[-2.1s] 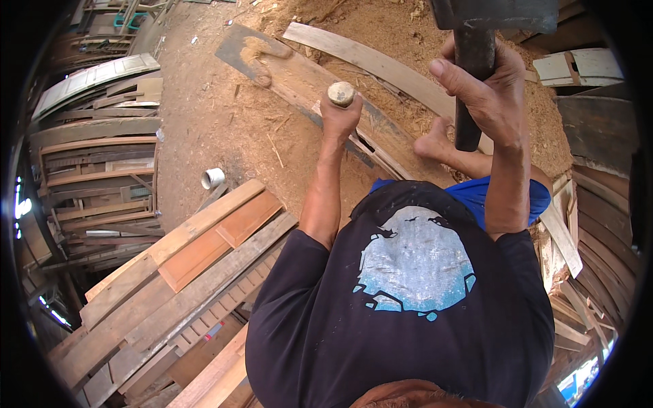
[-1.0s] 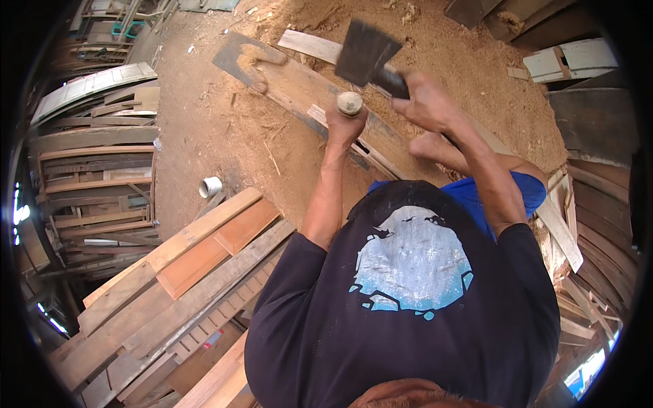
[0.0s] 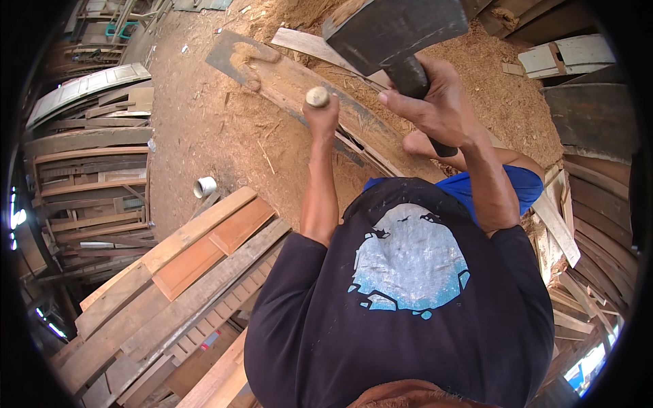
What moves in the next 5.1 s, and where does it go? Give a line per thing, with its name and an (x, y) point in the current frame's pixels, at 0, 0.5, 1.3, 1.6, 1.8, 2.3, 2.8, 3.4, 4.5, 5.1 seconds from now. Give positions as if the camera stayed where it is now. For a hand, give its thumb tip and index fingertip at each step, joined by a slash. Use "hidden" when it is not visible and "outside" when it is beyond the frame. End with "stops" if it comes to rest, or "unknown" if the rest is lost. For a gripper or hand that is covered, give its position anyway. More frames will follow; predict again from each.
steel hatchet with black handle: (400, 59) (346, 101) (417, 66) (439, 47) (375, 76) (357, 96) (362, 93) (397, 73) (424, 68) (448, 45)
chisel with round wooden handle: (318, 100) (327, 125) (328, 98) (335, 101) (343, 103) (340, 119) (340, 127) (312, 105) (329, 101) (345, 100)
left hand: (334, 95)/(330, 99) (347, 116)/(341, 116) (347, 94)/(341, 97) (352, 97)/(345, 97) (360, 101)/(353, 97) (360, 113)/(353, 110) (360, 121)/(352, 118) (332, 97)/(322, 99) (349, 95)/(340, 96) (361, 98)/(356, 97)
right hand: (381, 99)/(388, 85) (359, 113)/(359, 102) (400, 100)/(401, 82) (410, 80)/(417, 68) (379, 103)/(382, 89) (375, 110)/(376, 98) (369, 117)/(366, 103) (374, 114)/(381, 95) (402, 100)/(403, 78) (416, 75)/(422, 65)

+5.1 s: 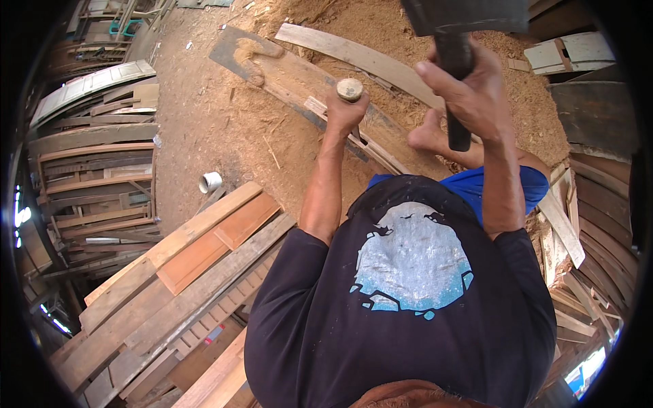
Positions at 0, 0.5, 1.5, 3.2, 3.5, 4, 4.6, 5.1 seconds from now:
steel hatchet with black handle: (452, 37) (387, 53) (433, 59) (375, 90) (386, 78) (400, 113) (462, 93) (454, 74)
chisel with round wooden handle: (349, 94) (346, 114) (342, 95) (339, 121) (344, 123) (323, 108) (327, 92) (326, 94)
left hand: (365, 92)/(360, 91) (364, 111)/(357, 106) (361, 91)/(357, 96) (363, 119)/(358, 117) (363, 121)/(359, 116) (348, 101)/(337, 99) (344, 86)/(335, 85) (342, 89)/(335, 89)
right hand: (420, 68)/(426, 57) (380, 87)/(383, 71) (412, 94)/(410, 64) (386, 124)/(379, 98) (373, 117)/(382, 106) (404, 142)/(401, 122) (423, 121)/(433, 106) (410, 104)/(421, 89)

